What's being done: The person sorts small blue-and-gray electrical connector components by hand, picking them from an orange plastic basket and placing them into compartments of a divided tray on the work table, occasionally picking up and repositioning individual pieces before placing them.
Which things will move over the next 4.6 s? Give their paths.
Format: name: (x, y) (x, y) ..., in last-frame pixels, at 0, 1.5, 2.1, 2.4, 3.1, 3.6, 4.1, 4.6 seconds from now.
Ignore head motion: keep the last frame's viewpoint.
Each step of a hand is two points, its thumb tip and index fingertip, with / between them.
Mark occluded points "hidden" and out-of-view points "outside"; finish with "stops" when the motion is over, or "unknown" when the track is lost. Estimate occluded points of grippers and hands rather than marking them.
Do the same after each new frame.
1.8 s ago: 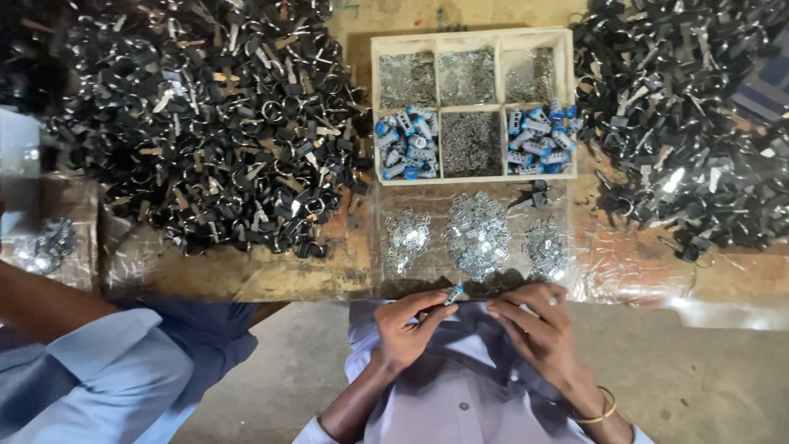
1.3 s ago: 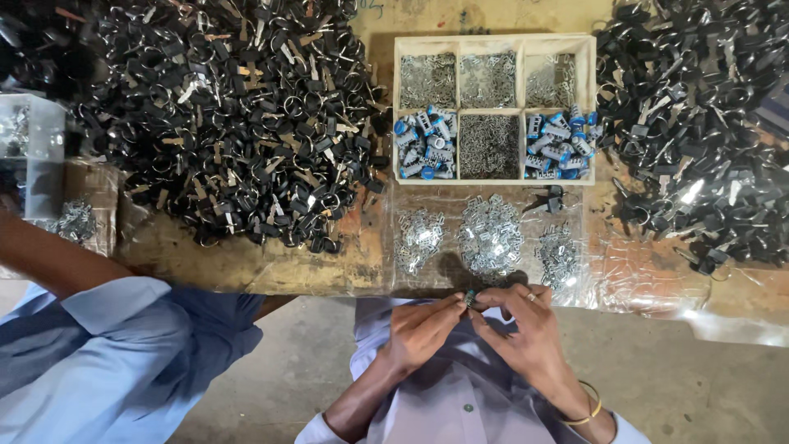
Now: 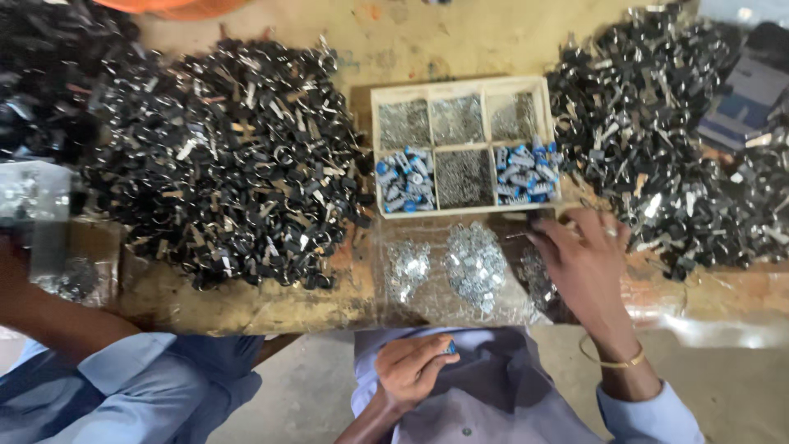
blue-and-gray lock cylinder: hidden hidden hidden hidden (452, 206) (453, 191) (455, 194) (451, 185)
black-headed keys on a ring: hidden hidden hidden hidden (619, 223) (524, 223) (527, 233) hidden
left hand: (450, 353)/(441, 338) (178, 257)/(165, 233) (483, 210)/(480, 190) (489, 192)/(486, 179) (458, 212)/(459, 199) (450, 202)/(453, 184) (451, 205)/(453, 189) (448, 198)/(446, 178)
right hand: (534, 238)/(541, 224) (642, 220)/(652, 196) (604, 243)/(611, 221) (601, 248)/(609, 230) (605, 233)/(620, 249) (529, 240)/(545, 234) (533, 234)/(546, 225) (483, 192)/(488, 177)

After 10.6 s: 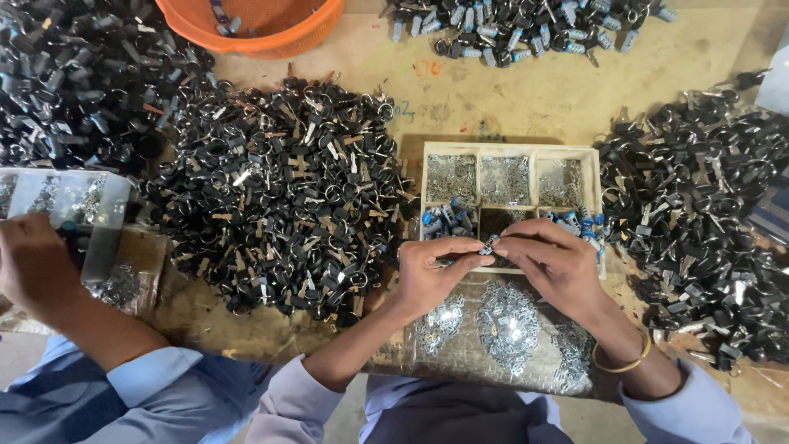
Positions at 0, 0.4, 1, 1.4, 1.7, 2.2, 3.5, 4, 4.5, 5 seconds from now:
right hand: (506, 251)/(499, 241) (505, 253)/(497, 241) (503, 249)/(495, 238) (526, 242)/(513, 224) (513, 239)/(518, 233) (499, 252)/(493, 238) (499, 242)/(497, 237) (497, 250)/(496, 238) (515, 235)/(520, 228) (506, 248)/(504, 233)

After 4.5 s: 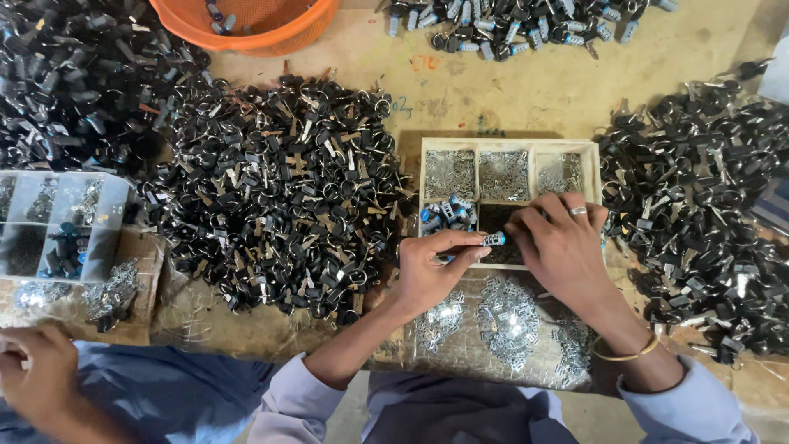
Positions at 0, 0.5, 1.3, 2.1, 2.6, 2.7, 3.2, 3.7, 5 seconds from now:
blue-and-gray lock cylinder: (493, 239) (489, 241) (492, 241) (488, 238) (468, 298) (462, 321) (480, 375) (483, 369) (462, 366)
left hand: (484, 250)/(482, 237) (484, 251)/(482, 237) (482, 252)/(482, 238) (479, 250)/(478, 237) (459, 309)/(453, 299) (456, 331)/(448, 321) (467, 385)/(463, 369) (472, 381)/(470, 367) (458, 379)/(452, 364)
right hand: (514, 229)/(519, 222) (505, 243)/(503, 227) (510, 246)/(504, 231) (570, 303)/(569, 288) (536, 381)/(544, 357) (534, 387)/(551, 354) (521, 395)/(524, 383) (492, 381)/(508, 353) (492, 389)/(484, 373)

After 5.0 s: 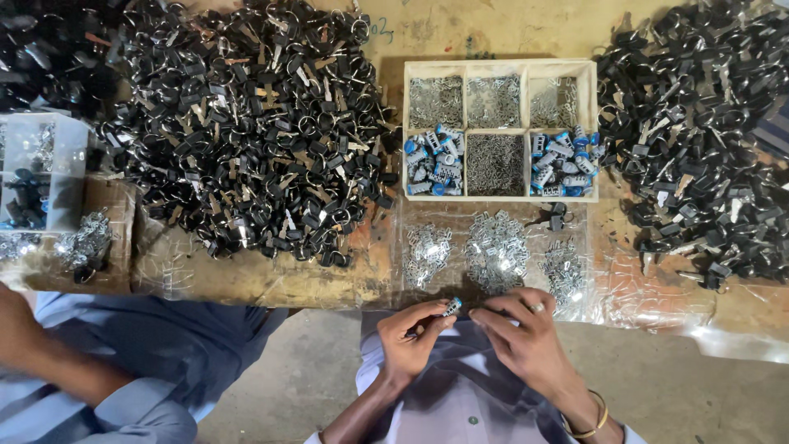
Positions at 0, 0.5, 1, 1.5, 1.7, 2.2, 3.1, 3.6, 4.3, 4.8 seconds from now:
blue-and-gray lock cylinder: (452, 307) (458, 305) (461, 303) (457, 303) (442, 298) (441, 298) (448, 301) (452, 301) (438, 299) (436, 300)
left hand: (449, 319)/(443, 305) (451, 317)/(448, 301) (455, 317)/(452, 303) (449, 317)/(446, 304) (434, 313)/(434, 298) (429, 313)/(429, 299) (441, 314)/(436, 299) (442, 315)/(439, 301) (429, 312)/(428, 298) (431, 314)/(425, 301)
right hand: (481, 327)/(473, 312) (473, 313)/(478, 302) (472, 315)/(478, 302) (470, 317)/(462, 300) (464, 300)/(456, 273) (456, 310)/(455, 272) (474, 302)/(472, 288) (462, 313)/(464, 291) (460, 325)/(466, 292) (462, 328)/(468, 303)

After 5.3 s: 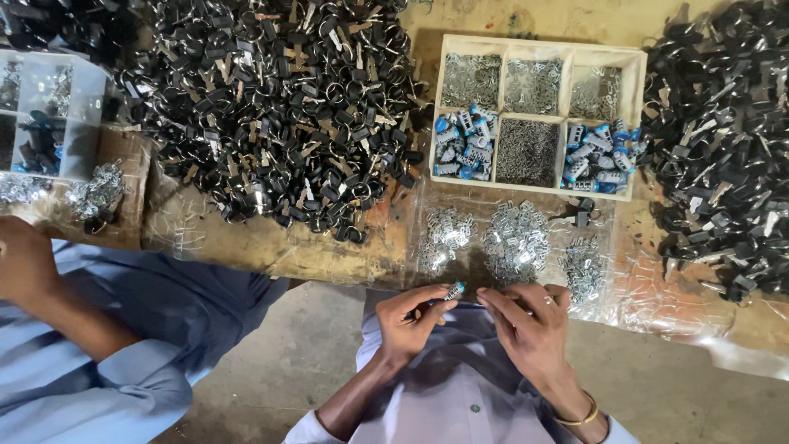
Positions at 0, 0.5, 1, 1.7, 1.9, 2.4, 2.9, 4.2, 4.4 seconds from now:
blue-and-gray lock cylinder: (455, 291) (458, 289) (445, 287) (464, 290) (466, 290) (455, 289) (463, 291) (473, 309) (470, 299)
black-headed keys on a ring: (579, 212) (579, 212) (579, 212) (579, 212) (579, 212) (579, 212) (579, 212) (585, 210) (597, 228)
left hand: (448, 304)/(444, 289) (449, 301)/(446, 285) (439, 300)/(439, 286) (453, 304)/(453, 289) (451, 303)/(454, 289) (446, 301)/(444, 288) (453, 303)/(451, 288) (468, 311)/(474, 300) (462, 299)/(473, 289)
right hand: (485, 304)/(485, 292) (470, 301)/(467, 288) (474, 312)/(470, 293) (477, 305)/(474, 292) (472, 308)/(481, 289) (474, 305)/(479, 280) (500, 297)/(506, 294) (558, 240)/(568, 222) (586, 237)/(605, 225)

